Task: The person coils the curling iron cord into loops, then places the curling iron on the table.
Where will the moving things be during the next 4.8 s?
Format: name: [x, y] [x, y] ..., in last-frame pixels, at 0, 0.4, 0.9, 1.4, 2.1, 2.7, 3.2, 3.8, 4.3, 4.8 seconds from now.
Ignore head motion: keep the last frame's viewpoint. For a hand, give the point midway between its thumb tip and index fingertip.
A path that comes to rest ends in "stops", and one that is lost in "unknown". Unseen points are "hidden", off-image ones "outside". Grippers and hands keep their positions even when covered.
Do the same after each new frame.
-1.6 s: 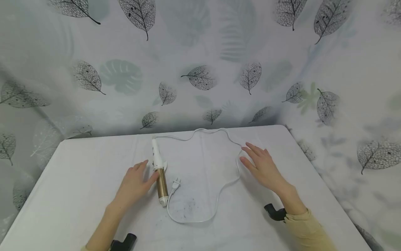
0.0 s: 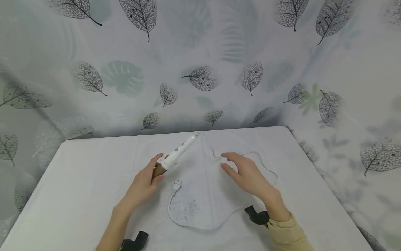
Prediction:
white and gold curling iron with cord: [169, 161] [178, 169] [177, 168] [176, 173] [177, 176] [177, 183] [177, 188] [178, 187] [173, 175] [168, 170]
left hand: [165, 166] [171, 175] [171, 175] [168, 179] [171, 185] [171, 193] [173, 200] [176, 198] [168, 188] [164, 183]
right hand: [223, 161] [219, 161] [213, 164] [205, 179] [208, 187] [205, 185] [211, 181] [211, 170] [207, 175] [203, 177]

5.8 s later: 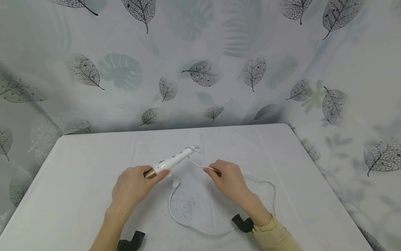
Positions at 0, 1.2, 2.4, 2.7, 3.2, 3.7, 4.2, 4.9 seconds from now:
white and gold curling iron with cord: [163, 167] [178, 189] [177, 179] [176, 173] [172, 169] [165, 164] [166, 166] [168, 169]
left hand: [161, 178] [170, 198] [170, 191] [170, 186] [168, 182] [161, 177] [165, 179] [167, 182]
right hand: [207, 172] [217, 168] [208, 169] [210, 173] [205, 171] [205, 171] stops

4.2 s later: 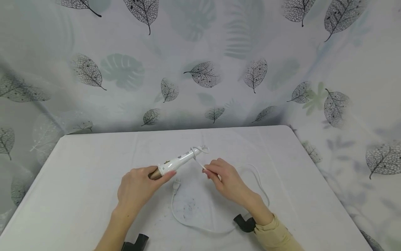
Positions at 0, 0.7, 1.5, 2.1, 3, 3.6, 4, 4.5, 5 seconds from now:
white and gold curling iron with cord: [167, 167] [169, 170] [178, 187] [181, 192] [177, 180] [174, 174] [173, 171] [170, 168] [168, 165]
left hand: [166, 180] [168, 182] [172, 198] [175, 202] [169, 192] [171, 185] [171, 182] [169, 180] [165, 178]

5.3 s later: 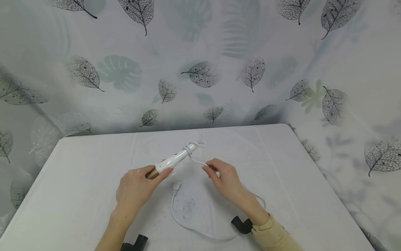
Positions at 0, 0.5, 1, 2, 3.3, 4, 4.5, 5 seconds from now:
white and gold curling iron with cord: [164, 165] [163, 168] [168, 173] [181, 194] [176, 179] [171, 170] [167, 167] [164, 165]
left hand: [163, 178] [164, 178] [167, 185] [176, 204] [170, 189] [164, 184] [164, 181] [161, 180]
right hand: [205, 169] [203, 172] [206, 169] [208, 176] [206, 175] [203, 170] [204, 169] [198, 182]

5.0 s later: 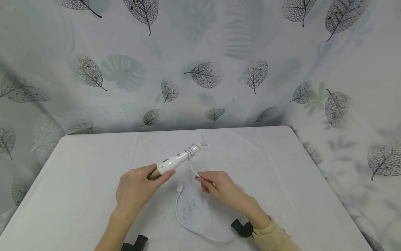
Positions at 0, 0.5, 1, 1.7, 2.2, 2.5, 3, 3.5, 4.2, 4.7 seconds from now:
white and gold curling iron with cord: [166, 165] [166, 171] [168, 175] [169, 176] [174, 183] [179, 189] [182, 195] [181, 193] [179, 180] [173, 172]
left hand: [163, 179] [165, 184] [167, 186] [165, 188] [168, 194] [172, 199] [177, 205] [180, 199] [172, 192] [170, 183]
right hand: [199, 183] [201, 184] [202, 185] [205, 179] [207, 177] [209, 178] [209, 179] [207, 179] [204, 170] [201, 176]

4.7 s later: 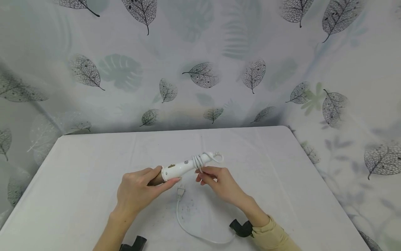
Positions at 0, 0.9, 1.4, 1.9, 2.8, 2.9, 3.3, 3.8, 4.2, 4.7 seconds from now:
white and gold curling iron with cord: [172, 172] [167, 167] [169, 168] [168, 173] [173, 183] [173, 183] [175, 189] [177, 195] stops
left hand: [168, 183] [163, 181] [166, 182] [167, 185] [167, 195] [168, 195] [168, 199] [171, 205] stops
right hand: [199, 175] [199, 179] [196, 185] [200, 180] [203, 178] [202, 179] [201, 183] [200, 190] [204, 184] [205, 180]

